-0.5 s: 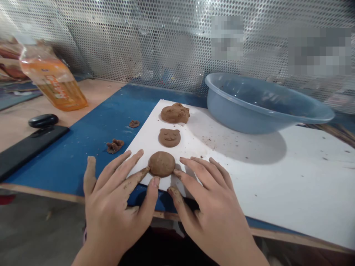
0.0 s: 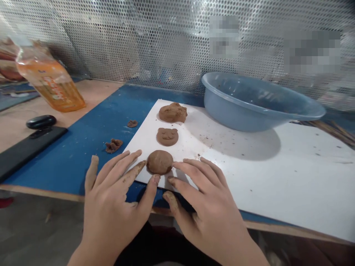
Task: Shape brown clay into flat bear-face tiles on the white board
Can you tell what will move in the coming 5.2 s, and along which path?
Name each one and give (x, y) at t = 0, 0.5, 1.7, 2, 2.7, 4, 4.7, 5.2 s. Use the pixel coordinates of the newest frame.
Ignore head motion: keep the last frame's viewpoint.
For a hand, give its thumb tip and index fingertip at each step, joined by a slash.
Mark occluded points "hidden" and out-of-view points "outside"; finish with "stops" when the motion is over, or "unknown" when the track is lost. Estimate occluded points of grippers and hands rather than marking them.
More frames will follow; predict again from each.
left hand: (149, 178)/(149, 163) (160, 191)/(162, 161) (162, 187)/(149, 155) (162, 188)/(153, 159) (162, 189)/(154, 154) (158, 185)/(141, 145) (152, 175)/(151, 152) (154, 181)/(148, 151)
right hand: (172, 189)/(169, 183) (178, 182)/(173, 163) (176, 182)/(170, 159) (175, 184)/(168, 155) (170, 183)/(170, 150) (167, 179)/(174, 148) (166, 175)/(171, 151) (165, 178)/(173, 150)

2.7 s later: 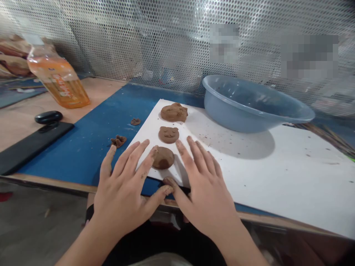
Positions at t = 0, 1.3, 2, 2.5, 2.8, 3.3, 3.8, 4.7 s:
left hand: (164, 182)/(157, 150) (159, 179)/(145, 142) (154, 169)/(153, 148) (156, 174)/(151, 148) (154, 172)/(151, 148) (155, 175)/(151, 149) (155, 176)/(152, 150) (154, 176)/(149, 151)
right hand: (171, 177)/(171, 146) (169, 173)/(175, 146) (167, 170)/(172, 148) (166, 173)/(174, 148) (163, 173)/(172, 148) (163, 173)/(171, 150) (162, 173)/(170, 151) (162, 176)/(173, 152)

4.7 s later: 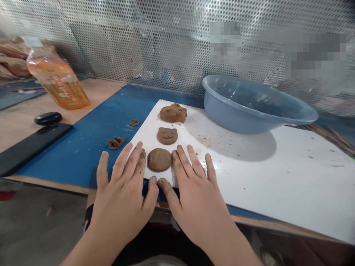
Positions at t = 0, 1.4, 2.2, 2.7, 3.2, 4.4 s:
left hand: (151, 178)/(147, 152) (151, 178)/(151, 152) (150, 179)/(151, 154) (148, 166)/(143, 136) (150, 166)/(143, 137) (151, 167)/(144, 142)
right hand: (159, 178)/(171, 153) (159, 179)/(169, 151) (158, 178)/(167, 152) (164, 167)/(179, 139) (167, 164)/(179, 139) (170, 164)/(181, 145)

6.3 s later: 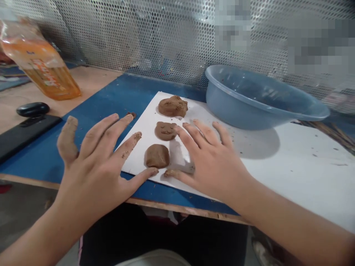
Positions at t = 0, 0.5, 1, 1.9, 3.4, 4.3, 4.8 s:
left hand: (149, 166)/(140, 134) (155, 168)/(150, 142) (158, 165)/(155, 146) (160, 171)/(157, 141) (160, 174)/(156, 143) (155, 171)/(150, 150) (157, 168)/(153, 146)
right hand: (167, 169)/(176, 130) (159, 175)/(165, 146) (158, 171)/(163, 146) (153, 183)/(159, 144) (153, 184)/(159, 144) (157, 176)/(165, 147) (160, 165)/(163, 142)

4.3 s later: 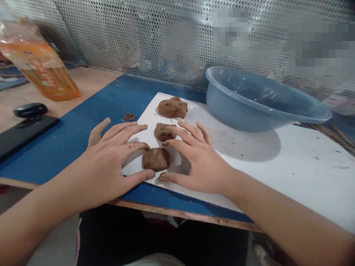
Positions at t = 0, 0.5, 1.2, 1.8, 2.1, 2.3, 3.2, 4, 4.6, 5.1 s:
left hand: (154, 174)/(149, 152) (156, 171)/(152, 148) (150, 193)/(145, 153) (157, 188)/(143, 150) (154, 188)/(144, 151) (145, 181)/(139, 145) (142, 153)/(152, 151) (137, 159)/(152, 151) (138, 164)/(149, 152) (147, 176)/(145, 145)
right hand: (156, 179)/(164, 149) (159, 167)/(163, 143) (157, 199)/(169, 153) (141, 209)/(165, 151) (147, 202)/(166, 150) (167, 177)/(175, 140) (151, 179)/(163, 149) (151, 180)/(156, 146) (154, 174)/(161, 151) (160, 178)/(171, 149)

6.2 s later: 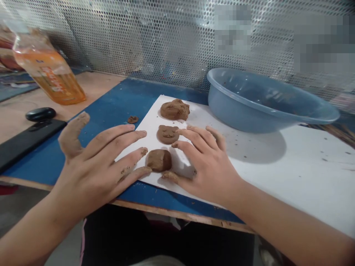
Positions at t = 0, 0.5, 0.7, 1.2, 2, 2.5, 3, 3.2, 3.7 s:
left hand: (137, 167)/(141, 152) (146, 177)/(150, 169) (141, 176)/(148, 168) (140, 174)/(149, 166) (140, 173)/(145, 161) (144, 186)/(148, 166) (141, 192)/(146, 174) (141, 192)/(145, 174) (137, 192)/(144, 178)
right hand: (163, 171)/(174, 149) (168, 171)/(178, 161) (168, 169)/(178, 161) (168, 170)/(176, 160) (164, 181)/(167, 154) (149, 213)/(147, 163) (149, 216)/(147, 157) (149, 211)/(149, 153) (153, 209)/(153, 152)

